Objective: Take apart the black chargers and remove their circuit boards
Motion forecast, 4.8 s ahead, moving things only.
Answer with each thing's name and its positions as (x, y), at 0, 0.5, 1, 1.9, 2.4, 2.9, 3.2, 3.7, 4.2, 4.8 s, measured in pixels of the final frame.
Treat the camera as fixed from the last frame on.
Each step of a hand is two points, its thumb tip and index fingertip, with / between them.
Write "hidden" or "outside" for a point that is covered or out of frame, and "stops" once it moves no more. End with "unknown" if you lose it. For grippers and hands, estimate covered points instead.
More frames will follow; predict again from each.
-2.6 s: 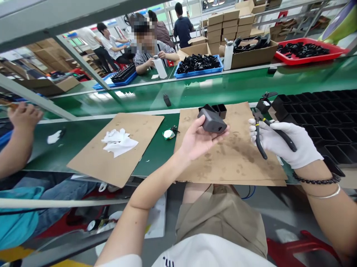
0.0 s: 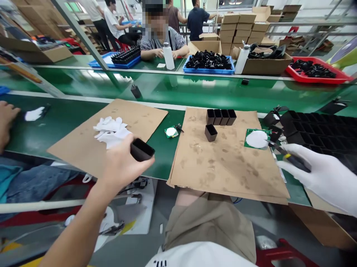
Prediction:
black charger housing: (142, 151) (194, 159) (198, 151) (215, 163) (217, 177) (221, 175) (224, 170) (221, 169) (223, 174) (225, 176)
black and yellow cutting pliers: (287, 155) (255, 150) (258, 153) (264, 158) stops
green circuit board with black plug cover: (258, 139) (226, 146) (226, 146) (230, 157) (232, 171) (237, 169) (240, 159) (240, 172) (243, 177) (244, 178)
left hand: (154, 154)/(144, 148) (206, 167)/(197, 155) (208, 158)/(201, 142) (229, 165)/(227, 157) (236, 181)/(232, 171) (241, 181)/(236, 171) (239, 191)/(229, 149) (242, 192)/(231, 151) (243, 197)/(239, 153) (242, 196)/(242, 154)
right hand: (276, 161)/(270, 150) (256, 158)/(252, 147) (227, 154)/(225, 142) (229, 160)/(226, 155) (232, 168)/(234, 140) (233, 173)/(230, 155) (245, 163)/(246, 146) (235, 180)/(252, 163) (231, 195)/(259, 172) (238, 184)/(258, 169)

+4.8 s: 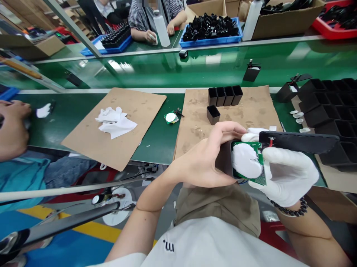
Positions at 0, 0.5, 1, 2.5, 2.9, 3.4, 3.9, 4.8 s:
black charger housing: (226, 159) (224, 156) (228, 154) (227, 146) (219, 147) (219, 144) (222, 144) (219, 144)
green circuit board with black plug cover: (248, 161) (241, 160) (234, 156) (232, 142) (226, 135) (225, 135) (225, 133) (232, 141)
left hand: (246, 179)/(247, 133) (241, 173)/(243, 133) (245, 177)/(246, 134) (194, 146)/(187, 133) (229, 156)/(217, 137) (229, 147)/(219, 136) (232, 147)/(221, 135) (215, 139)/(223, 140)
right hand: (242, 167)/(267, 149) (235, 171)/(257, 154) (232, 168)/(232, 159) (228, 149)/(227, 144) (230, 145)/(228, 140) (230, 140)/(231, 130) (229, 144)/(239, 132) (241, 133)/(250, 115)

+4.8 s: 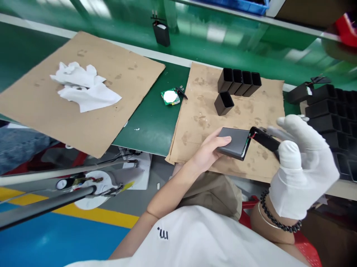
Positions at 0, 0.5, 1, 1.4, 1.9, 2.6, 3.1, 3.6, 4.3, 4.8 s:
black charger housing: (233, 142) (241, 144) (242, 145) (241, 144) (241, 145) (240, 149) (236, 148) (241, 149) (249, 146) (245, 148)
green circuit board with black plug cover: (251, 141) (255, 142) (253, 141) (254, 141) (254, 143) (254, 149) hidden hidden hidden hidden
left hand: (233, 136)/(237, 137) (249, 148)/(242, 132) (251, 149)/(241, 135) (250, 149)/(241, 136) (250, 149)/(241, 137) (248, 156)/(240, 139) (232, 151)/(236, 144) (239, 144)/(246, 139) (226, 137)/(226, 134) (239, 142)/(246, 140)
right hand: (278, 138)/(298, 116) (257, 151)/(265, 128) (251, 154)/(259, 140) (249, 155)/(259, 143) (248, 155)/(252, 144) (250, 158)/(262, 146) (234, 155)/(235, 148) (235, 154)/(233, 144) (243, 148)/(243, 142) (239, 150)/(238, 143)

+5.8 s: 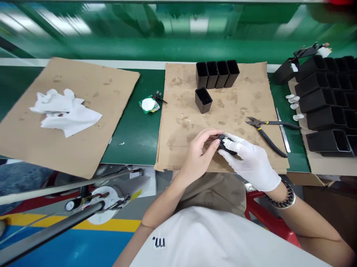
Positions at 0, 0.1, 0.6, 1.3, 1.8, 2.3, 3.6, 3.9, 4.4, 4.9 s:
black charger housing: (225, 144) (227, 143) (226, 144) (223, 147) (224, 147) (223, 144) (258, 117) (275, 94) hidden hidden
green circuit board with black plug cover: (324, 51) (324, 51) (324, 51) (324, 51) (324, 51) (324, 51) (324, 51) (324, 51) (208, 29) hidden
left hand: (219, 138)/(224, 133) (221, 138)/(227, 133) (218, 139)/(219, 127) (213, 138)/(217, 131) (219, 141)/(225, 139) (219, 141)/(224, 139) (198, 141)/(202, 139) (200, 142)/(204, 141) (194, 138)/(199, 140) (198, 141)/(202, 138)
right hand: (222, 147)/(217, 141) (223, 147)/(218, 140) (223, 145)/(223, 148) (214, 151)/(213, 139) (223, 153)/(222, 146) (222, 150)/(219, 150) (270, 104)/(270, 104) (273, 95)/(293, 81) (202, 42)/(206, 37) unknown

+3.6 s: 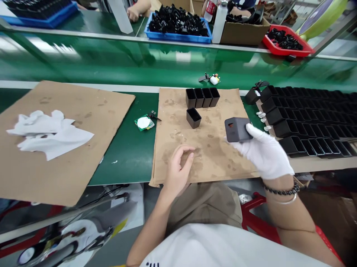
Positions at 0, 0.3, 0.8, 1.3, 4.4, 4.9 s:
black charger housing: (238, 130) (248, 112) hidden hidden (250, 110) (250, 110)
black charger housing: (194, 118) (194, 118) (194, 118) (194, 118) (221, 168) (220, 166)
green circuit board with black plug cover: (214, 79) (214, 79) (195, 71) hidden hidden hidden
left hand: (192, 152)/(195, 151) (193, 154)/(197, 152) (187, 150)/(192, 152) (192, 153)/(195, 150) (228, 184)/(245, 153) (227, 182)/(242, 150)
right hand: (243, 120)/(244, 120) (246, 113)/(257, 103) (189, 75)/(192, 71) unknown

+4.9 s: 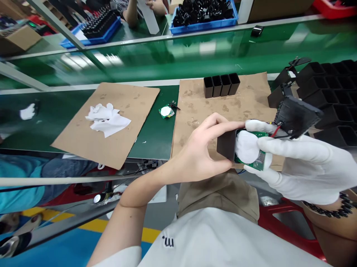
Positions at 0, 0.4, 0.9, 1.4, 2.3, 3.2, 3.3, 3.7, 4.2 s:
black charger housing: (228, 145) (228, 144) (231, 140) (227, 140) (209, 128) (224, 134) (225, 135) (223, 134) (229, 130)
green circuit board with black plug cover: hidden hidden (241, 146) (233, 140) (232, 133) (231, 131) (232, 132) (229, 132) (236, 128)
left hand: (235, 162)/(252, 129) (234, 160)/(252, 127) (237, 163)/(242, 123) (235, 155)/(235, 123) (211, 136)/(223, 128) (229, 144)/(227, 127) (230, 145)/(227, 128) (227, 144)/(224, 126) (226, 141)/(227, 125)

